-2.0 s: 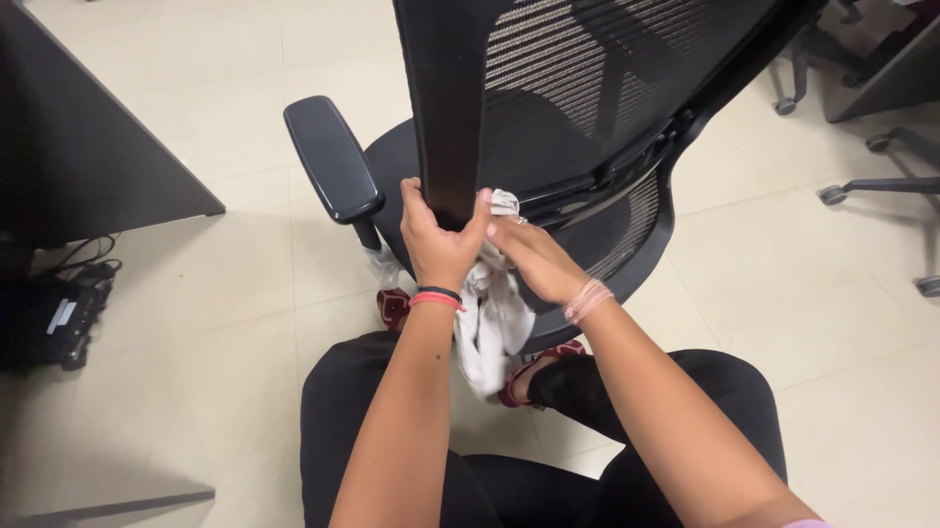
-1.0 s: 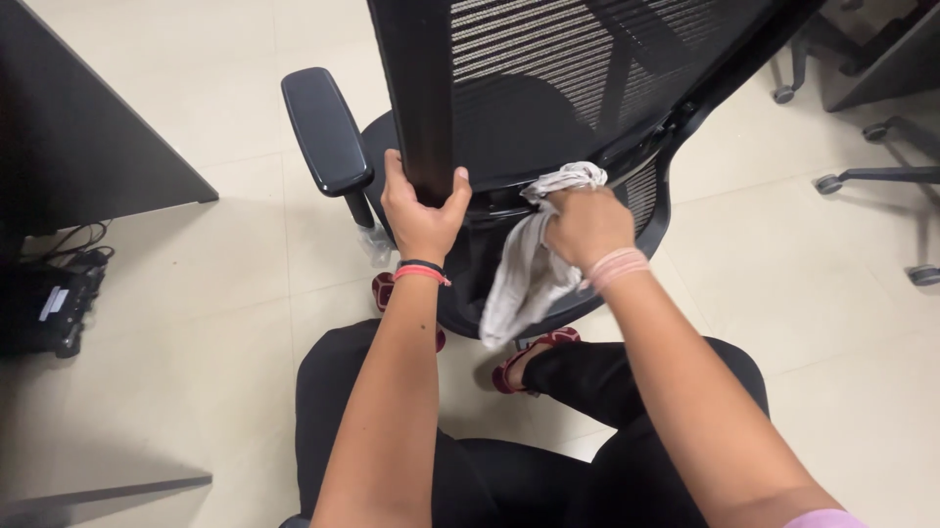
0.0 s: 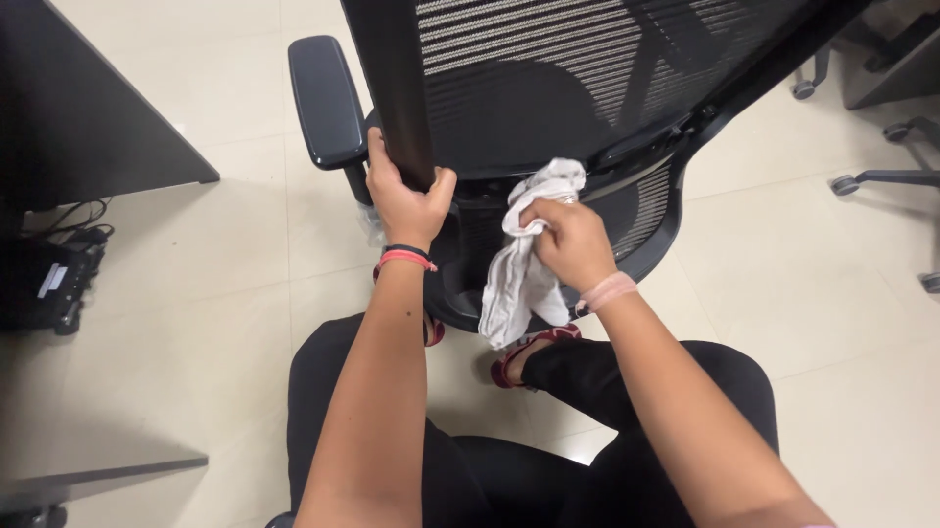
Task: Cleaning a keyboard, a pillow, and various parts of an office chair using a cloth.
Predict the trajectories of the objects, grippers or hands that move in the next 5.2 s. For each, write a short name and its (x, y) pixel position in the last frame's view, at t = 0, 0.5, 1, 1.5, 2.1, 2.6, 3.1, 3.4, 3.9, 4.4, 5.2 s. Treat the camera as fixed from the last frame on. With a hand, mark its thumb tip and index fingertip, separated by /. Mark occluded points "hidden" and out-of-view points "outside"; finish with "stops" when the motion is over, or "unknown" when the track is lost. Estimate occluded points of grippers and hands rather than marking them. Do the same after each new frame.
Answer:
white cloth: (523, 257) (472, 279) (505, 265) (561, 193) (593, 271) (540, 293) (468, 234) (548, 254) (526, 236) (563, 296) (403, 204)
black mesh office chair: (573, 147) (561, 149) (560, 144) (561, 134) (547, 163) (537, 165) (523, 171) (522, 172) (529, 166) (530, 152) (520, 164)
left hand: (439, 162)/(400, 133) (435, 163)/(395, 128) (441, 164)/(391, 124) (442, 163)/(405, 140) (412, 173)/(373, 141) (511, 272)/(510, 255) (549, 230)/(552, 228) (534, 252)/(555, 235) (521, 223)/(509, 201) (553, 268)/(563, 246) (414, 201)/(372, 201)
right hand: (542, 233)/(517, 220) (480, 238)/(449, 181) (522, 230)/(504, 200) (527, 234)/(510, 195) (650, 233)/(634, 201) (595, 263)/(587, 234) (608, 248)/(603, 196) (631, 257)/(599, 200) (618, 259)/(604, 193) (569, 292)/(578, 247) (601, 257)/(582, 229)

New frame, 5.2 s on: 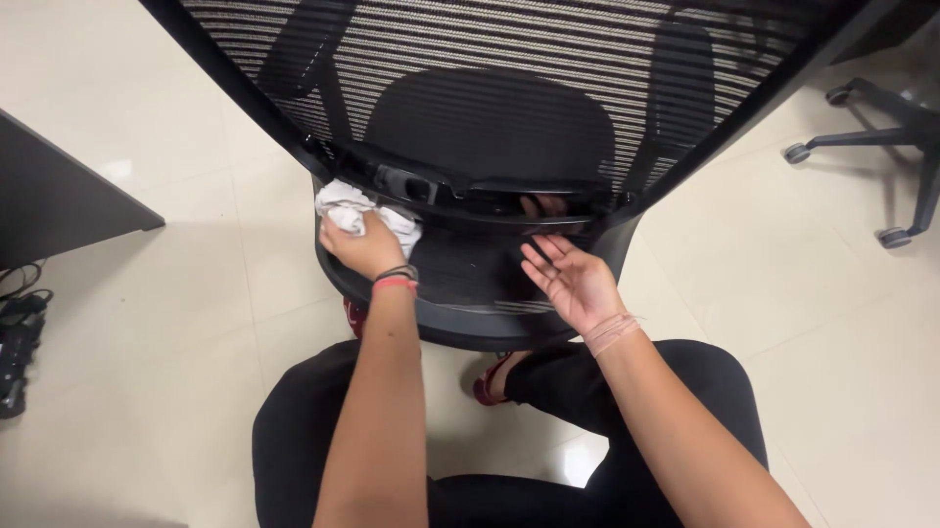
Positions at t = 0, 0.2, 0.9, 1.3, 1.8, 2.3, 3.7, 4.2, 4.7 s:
white cloth: (360, 214) (402, 225) (399, 233) (532, 235) (537, 245) (532, 232) (525, 232) (478, 237) (475, 236)
black mesh office chair: (473, 169) (472, 163) (459, 159) (478, 144) (499, 166) (502, 167) (496, 168) (489, 167) (488, 165)
left hand: (371, 211)/(328, 212) (416, 219)/(395, 211) (395, 222)/(372, 220) (527, 253)/(522, 223) (524, 256)/(536, 236) (539, 253)/(533, 215) (518, 237)/(514, 214) (460, 236)/(458, 214) (451, 233)/(457, 212)
right hand: (558, 260)/(542, 231) (557, 264)/(538, 227) (570, 255)/(541, 215) (586, 243)/(561, 223) (556, 202)/(529, 211) (548, 208)/(531, 213) (599, 223)/(534, 215) (536, 237)/(523, 219) (525, 267)/(523, 222)

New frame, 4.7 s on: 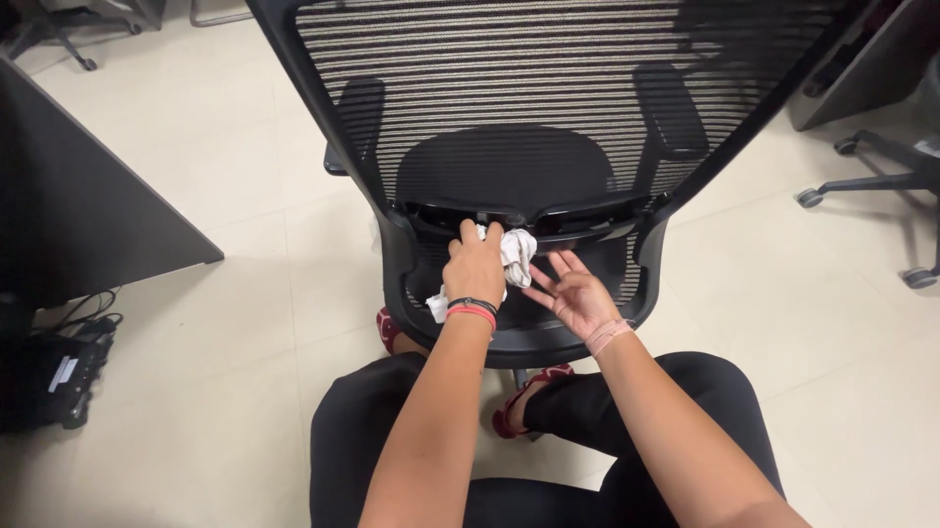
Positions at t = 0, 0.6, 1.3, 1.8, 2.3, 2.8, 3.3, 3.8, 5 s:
white cloth: (511, 257) (510, 257) (587, 254) (540, 227) (565, 267) (562, 273) (559, 280) (501, 255) (495, 254)
left hand: (489, 254)/(494, 235) (488, 254)/(492, 233) (577, 261)/(578, 239) (541, 243)/(539, 195) (576, 273)/(542, 211) (568, 276)/(533, 218) (557, 291)/(528, 252) (511, 259)/(490, 222) (496, 272)/(507, 239)
right hand: (557, 286)/(553, 245) (569, 267)/(555, 248) (600, 226)/(590, 234) (609, 219)/(588, 224) (603, 222)/(586, 226) (601, 225)/(584, 231) (596, 226)/(580, 231) (593, 227)/(576, 233) (642, 211)/(574, 218)

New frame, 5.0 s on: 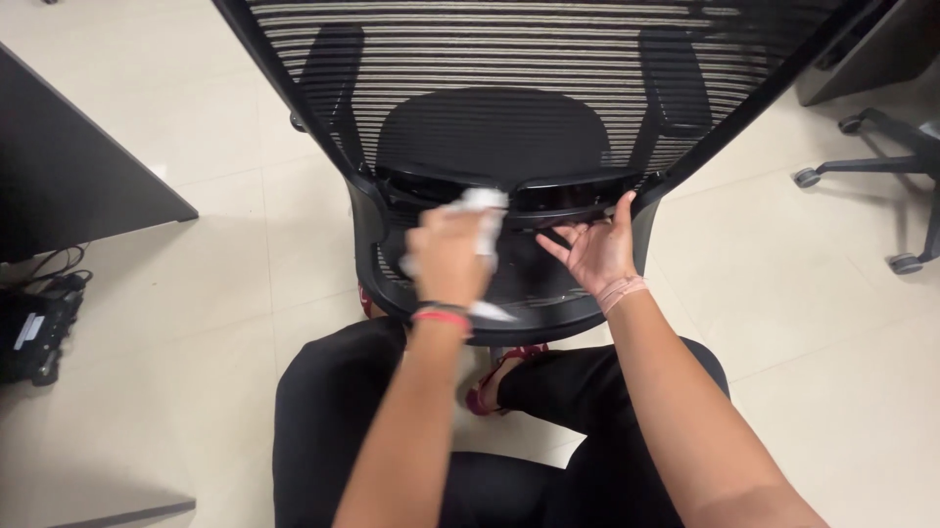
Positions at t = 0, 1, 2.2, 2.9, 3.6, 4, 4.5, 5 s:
white cloth: (477, 227) (568, 258) (604, 231) (610, 221) (535, 245) (569, 242) (557, 246) (525, 252)
black mesh office chair: (502, 164) (498, 146) (505, 151) (520, 147) (522, 143) (520, 141) (506, 144) (506, 144)
clear plastic strip: (422, 297) (422, 297) (422, 297) (422, 297) (422, 297) (422, 297) (483, 274) (476, 251)
left hand: (477, 247)/(490, 212) (553, 244)/(507, 210) (511, 204)/(519, 188) (521, 196)/(528, 181) (504, 207)/(522, 181) (451, 266)/(423, 265) (460, 264)/(456, 263) (463, 244)/(467, 233)
right hand: (635, 189)/(565, 193) (573, 254)/(580, 219) (618, 229)/(647, 209) (628, 223)/(645, 193) (520, 256)/(538, 221) (558, 258)/(578, 231) (549, 258)/(569, 234) (519, 260)/(512, 237)

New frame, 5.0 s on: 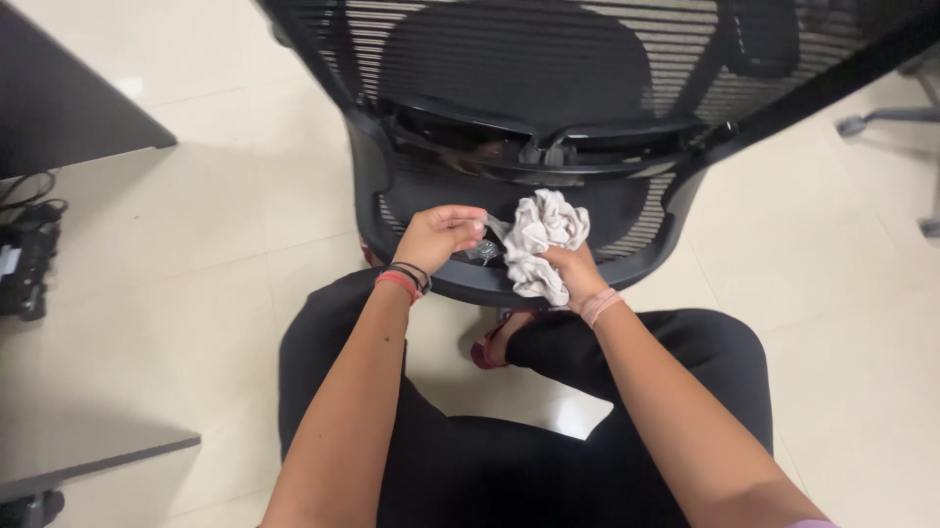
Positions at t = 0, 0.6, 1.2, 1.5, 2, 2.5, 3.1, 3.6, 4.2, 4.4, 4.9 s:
white cloth: (543, 239) (268, 236) (321, 212) (323, 205) (392, 212) (411, 188) (416, 242) (456, 256) (419, 253) (445, 295) (377, 280)
black mesh office chair: (536, 117) (536, 117) (536, 117) (536, 117) (536, 117) (537, 102) (531, 117) (521, 113) (509, 144) (492, 148) (463, 137)
clear plastic strip: (492, 235) (143, 255) (196, 316) (216, 339) (243, 370) (243, 370) (243, 370) (243, 370) (243, 370) (243, 370) hidden
left hand: (478, 226)/(483, 215) (135, 269)/(128, 255) (172, 287)/(141, 263) (188, 260)/(143, 259) (382, 224)/(375, 192) (433, 211)/(408, 181) (422, 232)/(403, 233) (447, 238)/(429, 239) (406, 252)/(404, 245) (499, 289)/(493, 279) (433, 274)/(437, 261)
right hand: (537, 247)/(531, 222) (265, 238)/(249, 235) (319, 207)/(305, 205) (323, 194)/(302, 191) (407, 203)/(386, 195) (520, 309)/(531, 250) (541, 293)/(555, 245) (538, 291)/(552, 241) (539, 312)/(547, 254) (527, 318)/(534, 262) (575, 250)/(576, 227)

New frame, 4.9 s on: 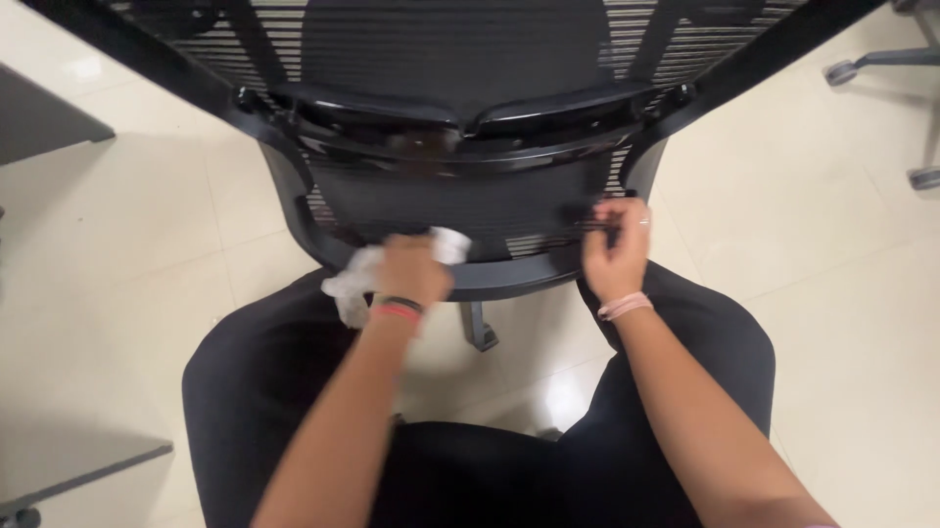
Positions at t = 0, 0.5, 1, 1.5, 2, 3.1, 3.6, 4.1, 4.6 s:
white cloth: (374, 268) (632, 199) (621, 244) (523, 254) (543, 247) (549, 214) (398, 195) (565, 215) (417, 212)
black mesh office chair: (467, 110) (511, 115) (504, 126) (489, 118) (483, 107) (454, 102) (452, 104) (453, 119) (447, 119)
left hand: (435, 262)/(439, 247) (606, 213)/(639, 183) (627, 227)/(631, 223) (505, 253)/(508, 251) (505, 217)/(514, 195) (588, 225)/(578, 187) (442, 202)/(413, 187) (573, 247)/(601, 232) (459, 228)/(428, 197)
right hand: (591, 236)/(593, 212) (705, 213)/(685, 190) (673, 225)/(683, 215) (632, 237)/(680, 212) (562, 273)/(590, 199) (619, 230)/(676, 163) (611, 232)/(672, 166) (606, 239)/(666, 171) (598, 245)/(656, 179)

